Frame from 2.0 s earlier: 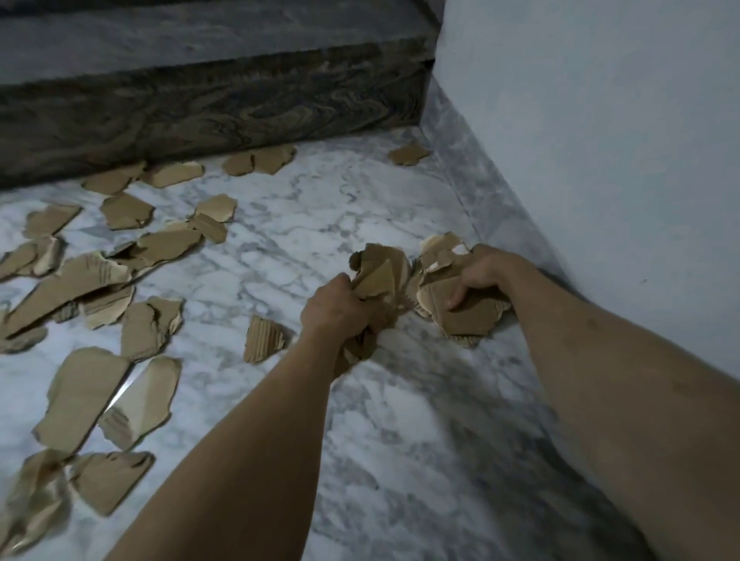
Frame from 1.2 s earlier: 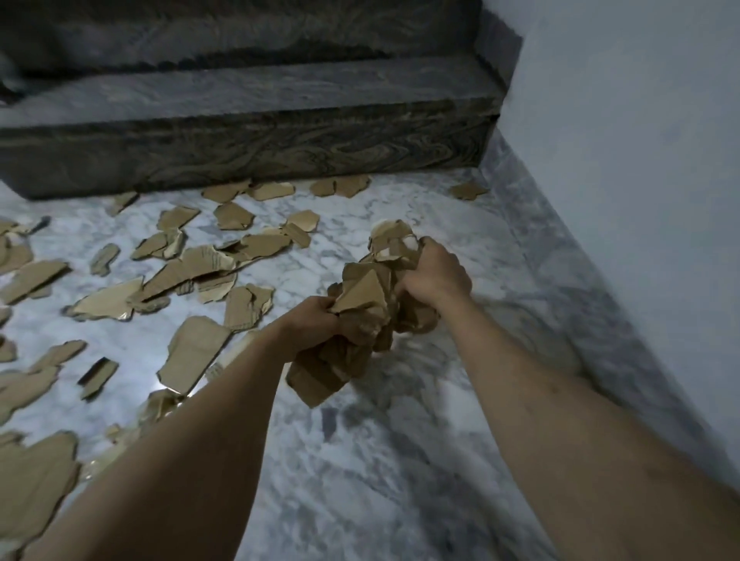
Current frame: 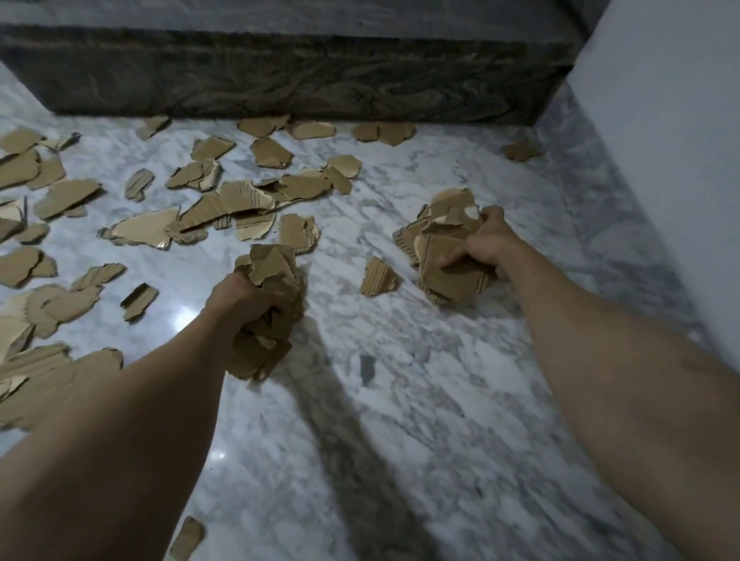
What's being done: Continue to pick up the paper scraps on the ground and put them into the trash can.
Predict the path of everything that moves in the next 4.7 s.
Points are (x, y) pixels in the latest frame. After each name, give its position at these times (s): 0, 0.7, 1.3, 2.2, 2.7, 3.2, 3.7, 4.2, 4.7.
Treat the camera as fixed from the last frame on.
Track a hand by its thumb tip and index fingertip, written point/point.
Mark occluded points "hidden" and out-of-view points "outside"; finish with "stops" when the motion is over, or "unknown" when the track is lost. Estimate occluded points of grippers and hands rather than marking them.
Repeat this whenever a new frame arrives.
bunch of torn cardboard scraps: (266, 310) (264, 308) (53, 397) (78, 388) (38, 406) (54, 396) (49, 506) (66, 494) outside
bunch of torn cardboard scraps: (449, 249) (358, 290) (222, 347) (206, 317) (233, 301) (218, 283) (238, 384) (230, 388) (114, 340)
left hand: (294, 300)/(269, 288) (286, 304)/(269, 291) (90, 382)/(55, 367) (94, 386)/(65, 360) (59, 413)/(40, 398) (77, 402)/(26, 349) (54, 535)/(69, 487) (72, 523)/(73, 477) outside
right hand: (436, 257)/(477, 216) (346, 307)/(373, 274) (211, 367)/(235, 285) (174, 329)/(224, 294) (202, 308)/(251, 286) (196, 301)/(244, 254) (219, 419)/(261, 359) (213, 417)/(249, 360) (88, 370)/(132, 318)

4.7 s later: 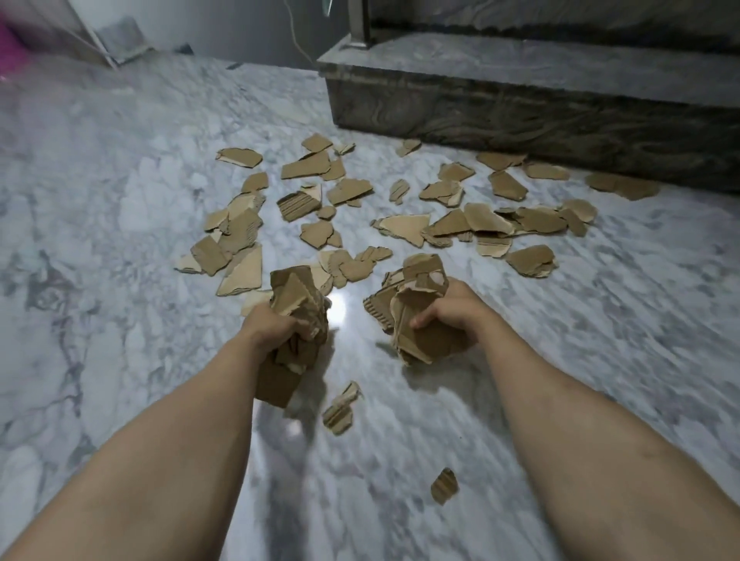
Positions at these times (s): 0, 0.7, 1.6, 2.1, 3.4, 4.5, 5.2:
bunch of torn cardboard scraps: (293, 330) (303, 285) (208, 257) (231, 389) (350, 330) (408, 363) (449, 500)
bunch of torn cardboard scraps: (416, 310) (364, 276) (351, 278) (340, 401) (413, 358) (537, 399) outside
left hand: (313, 338)/(299, 323) (306, 301)/(296, 272) (224, 273)/(221, 257) (254, 394)/(242, 371) (365, 335)/(358, 317) (428, 376)/(427, 360) (449, 521)/(460, 466)
right hand: (407, 327)/(420, 297) (368, 284)/(353, 233) (340, 295)/(352, 274) (330, 417)/(333, 359) (402, 366)/(415, 349) (520, 398)/(544, 391) outside

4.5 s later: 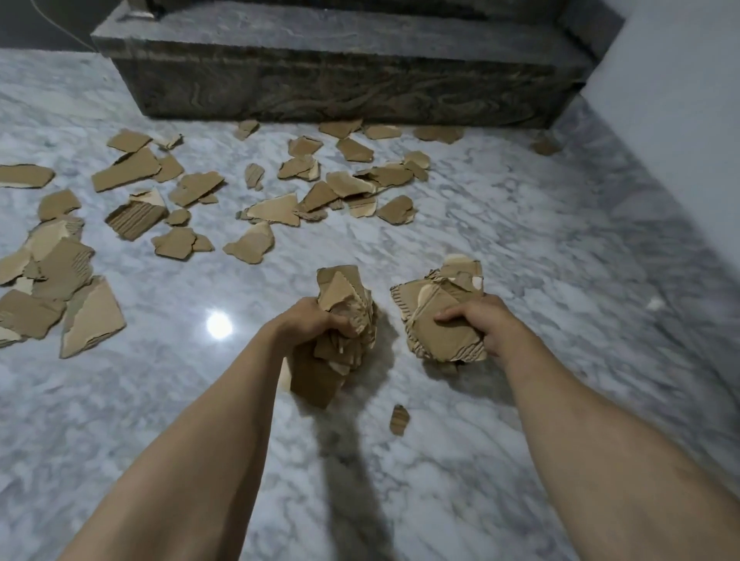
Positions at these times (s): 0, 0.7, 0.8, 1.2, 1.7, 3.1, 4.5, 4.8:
bunch of torn cardboard scraps: (333, 333) (409, 428) (412, 426) (409, 439) (344, 360) (356, 358) (256, 260) (238, 231)
bunch of torn cardboard scraps: (444, 316) (552, 472) (556, 473) (549, 424) (535, 389) (528, 440) (389, 222) (384, 187)
left hand: (356, 336)/(348, 323) (416, 444)/(407, 398) (417, 438)/(406, 402) (431, 459)/(413, 417) (375, 360)/(343, 350) (375, 359)/(348, 343) (281, 251)/(265, 248) (265, 214)/(245, 224)
right hand: (432, 321)/(446, 308) (546, 485)/(548, 444) (548, 483)/(557, 458) (543, 434)/(550, 415) (520, 392)/(535, 373) (522, 455)/(526, 426) (373, 227)/(386, 225) (370, 190)/(385, 186)

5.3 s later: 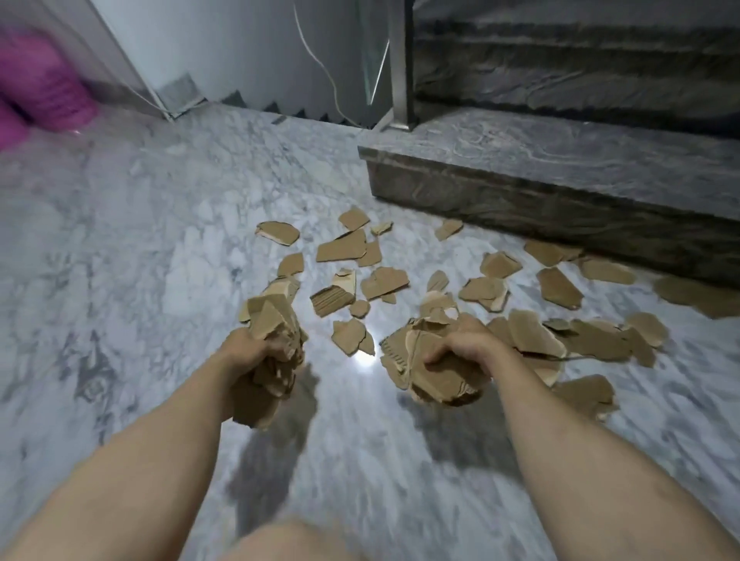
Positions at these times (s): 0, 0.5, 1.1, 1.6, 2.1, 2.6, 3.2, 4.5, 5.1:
bunch of torn cardboard scraps: (268, 359) (276, 388) (261, 363) (256, 364) (257, 364) (243, 365) (241, 313) (281, 323) (152, 444)
bunch of torn cardboard scraps: (434, 359) (410, 381) (356, 336) (337, 338) (333, 325) (332, 310) (299, 328) (348, 321) (262, 406)
left hand: (292, 357)/(282, 349) (295, 382)/(280, 373) (278, 360)/(259, 350) (270, 358)/(240, 350) (275, 354)/(247, 341) (249, 375)/(251, 353) (253, 310)/(241, 299) (297, 319)/(281, 308) (167, 434)/(160, 419)
right hand: (423, 359)/(438, 333) (400, 391)/(411, 342) (344, 339)/(358, 322) (319, 347)/(340, 312) (314, 335)/(335, 294) (313, 323)/(319, 285) (285, 340)/(298, 288) (334, 329)/(347, 293) (247, 418)/(238, 379)

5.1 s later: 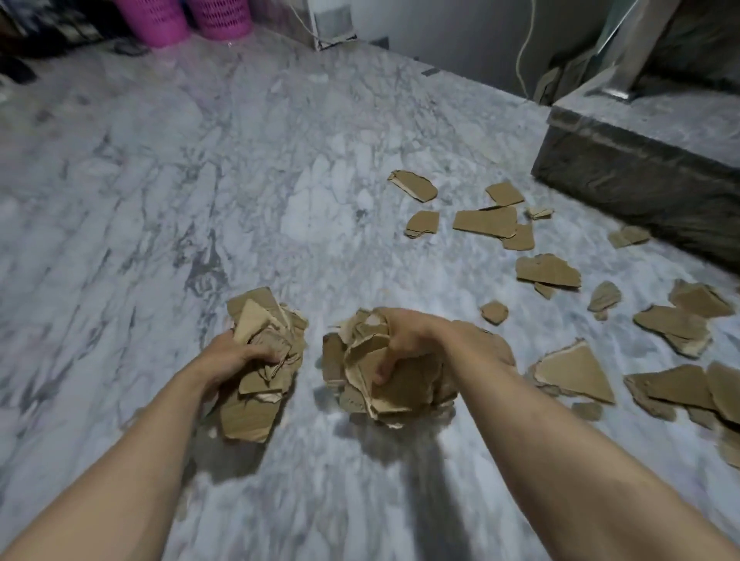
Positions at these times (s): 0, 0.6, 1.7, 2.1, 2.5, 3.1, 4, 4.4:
bunch of torn cardboard scraps: (261, 363) (258, 389) (246, 381) (253, 383) (244, 382) (230, 410) (217, 407) (288, 368)
bunch of torn cardboard scraps: (388, 368) (369, 395) (359, 417) (357, 416) (398, 365) (315, 432) (387, 357) (462, 351)
left hand: (282, 359)/(270, 340) (278, 385)/(275, 367) (260, 372)/(259, 358) (271, 376)/(267, 358) (257, 377)/(258, 359) (247, 401)/(244, 387) (228, 398)/(234, 383) (299, 363)/(305, 352)
right hand: (374, 376)/(365, 328) (356, 404)/(351, 380) (344, 408)/(333, 372) (347, 403)/(343, 387) (384, 374)/(391, 350) (296, 429)/(329, 370) (367, 350)/(377, 331) (440, 338)/(457, 322)

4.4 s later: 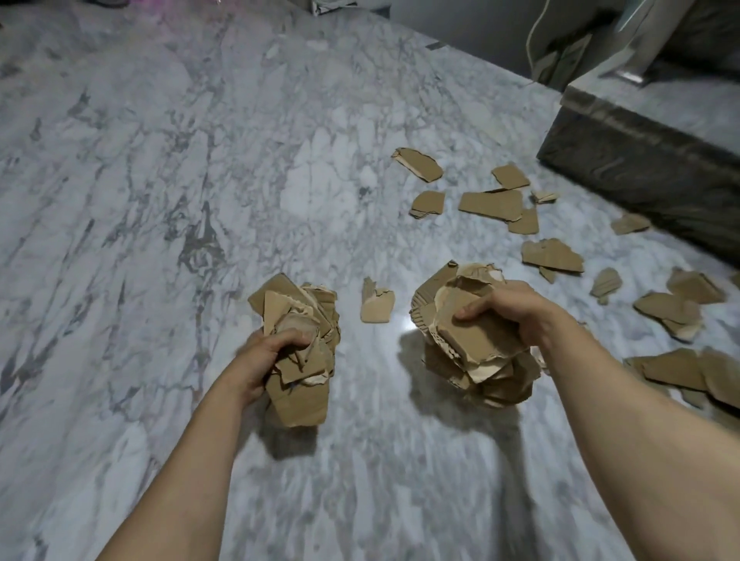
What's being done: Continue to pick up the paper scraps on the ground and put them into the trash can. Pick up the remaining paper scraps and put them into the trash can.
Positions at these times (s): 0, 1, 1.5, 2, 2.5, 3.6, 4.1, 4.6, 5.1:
bunch of torn cardboard scraps: (296, 347) (391, 316) (409, 303) (292, 76) hidden hidden hidden hidden hidden
bunch of torn cardboard scraps: (475, 332) (531, 348) (506, 313) outside hidden outside outside outside outside
left hand: (310, 341)/(312, 331) (415, 319)/(380, 303) (426, 310)/(419, 298) (351, 10)/(328, 60) unknown
right hand: (455, 319)/(469, 303) (518, 332)/(529, 320) (496, 297)/(504, 289) outside unknown

